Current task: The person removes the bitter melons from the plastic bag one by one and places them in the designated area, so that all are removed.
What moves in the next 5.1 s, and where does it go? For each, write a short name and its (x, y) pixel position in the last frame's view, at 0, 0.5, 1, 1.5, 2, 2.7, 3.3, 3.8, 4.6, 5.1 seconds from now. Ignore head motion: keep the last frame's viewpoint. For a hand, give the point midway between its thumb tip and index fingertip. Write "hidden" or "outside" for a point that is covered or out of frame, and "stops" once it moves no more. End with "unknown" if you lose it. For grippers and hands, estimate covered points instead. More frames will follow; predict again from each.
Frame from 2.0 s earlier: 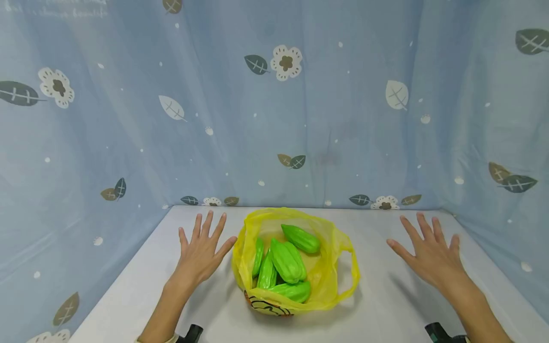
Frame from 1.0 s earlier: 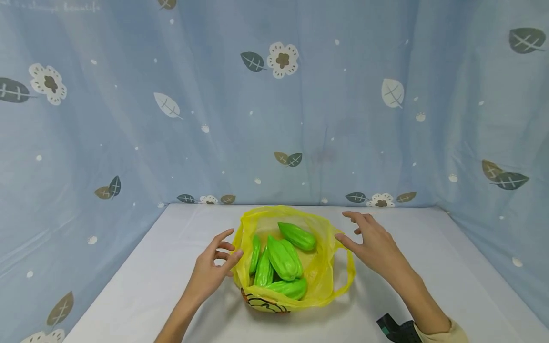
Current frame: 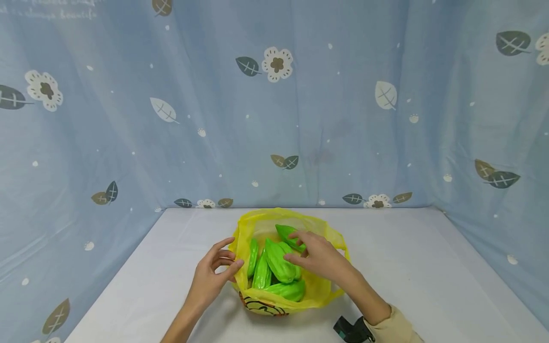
green bitter melon: (280, 262) (279, 262) (278, 262) (278, 262) (279, 261) (285, 254) (308, 234) (333, 220) (352, 215) (353, 220)
right hand: (284, 249) (275, 254) (271, 260) (274, 261) (275, 259) (281, 252) (309, 233) (335, 218) (354, 212) (354, 218)

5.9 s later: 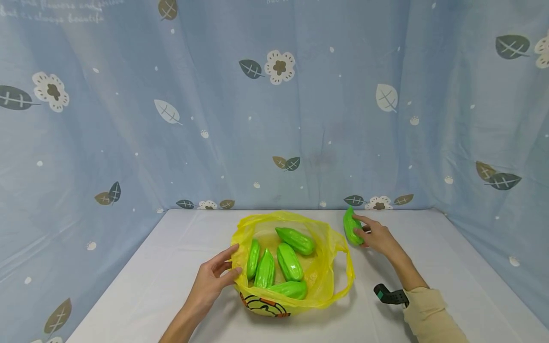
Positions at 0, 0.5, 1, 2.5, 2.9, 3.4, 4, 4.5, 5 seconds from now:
right hand: (354, 226) (355, 225) (358, 224) (349, 212) (343, 216) (331, 223) (320, 230) (308, 238) (294, 245)

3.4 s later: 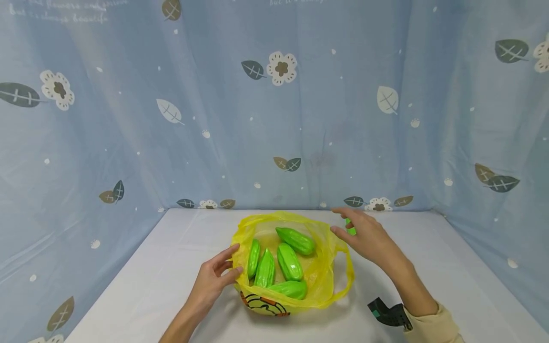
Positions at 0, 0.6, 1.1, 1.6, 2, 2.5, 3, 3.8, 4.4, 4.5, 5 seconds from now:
right hand: (332, 222) (321, 230) (308, 237) (294, 244) (288, 249) (284, 254) (283, 255) (281, 259) stops

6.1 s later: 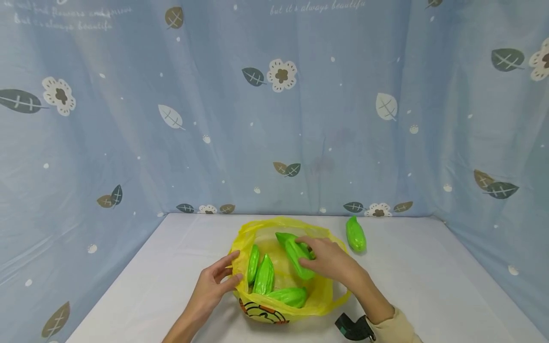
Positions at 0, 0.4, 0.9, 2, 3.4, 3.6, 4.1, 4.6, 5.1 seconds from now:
green bitter melon: (299, 259) (304, 255) (315, 249) (358, 237) (375, 230) (376, 230) (376, 232) (373, 234) (372, 235)
right hand: (295, 253) (301, 248) (312, 242) (357, 232) (377, 225) (378, 225) (379, 228) stops

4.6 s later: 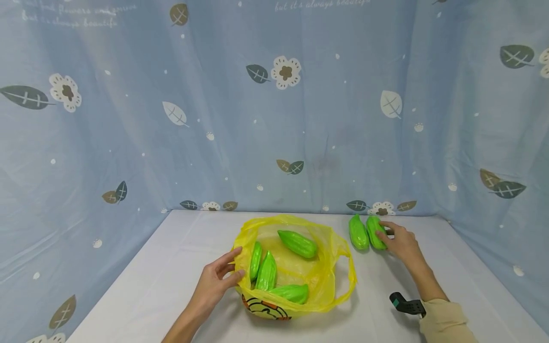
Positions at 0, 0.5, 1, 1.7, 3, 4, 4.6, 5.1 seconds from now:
right hand: (380, 229) (380, 229) (380, 228) (379, 221) (353, 224) (319, 248) (298, 262) (286, 278)

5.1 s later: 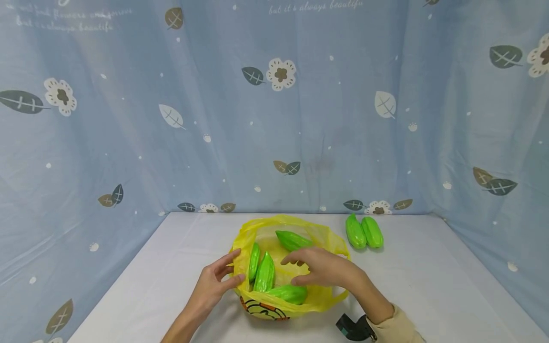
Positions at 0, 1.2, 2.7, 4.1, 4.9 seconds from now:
green bitter melon: (288, 293) (286, 292) (286, 284) (302, 255) (334, 238)
right hand: (284, 278) (279, 299) (285, 284) (302, 254) (333, 237)

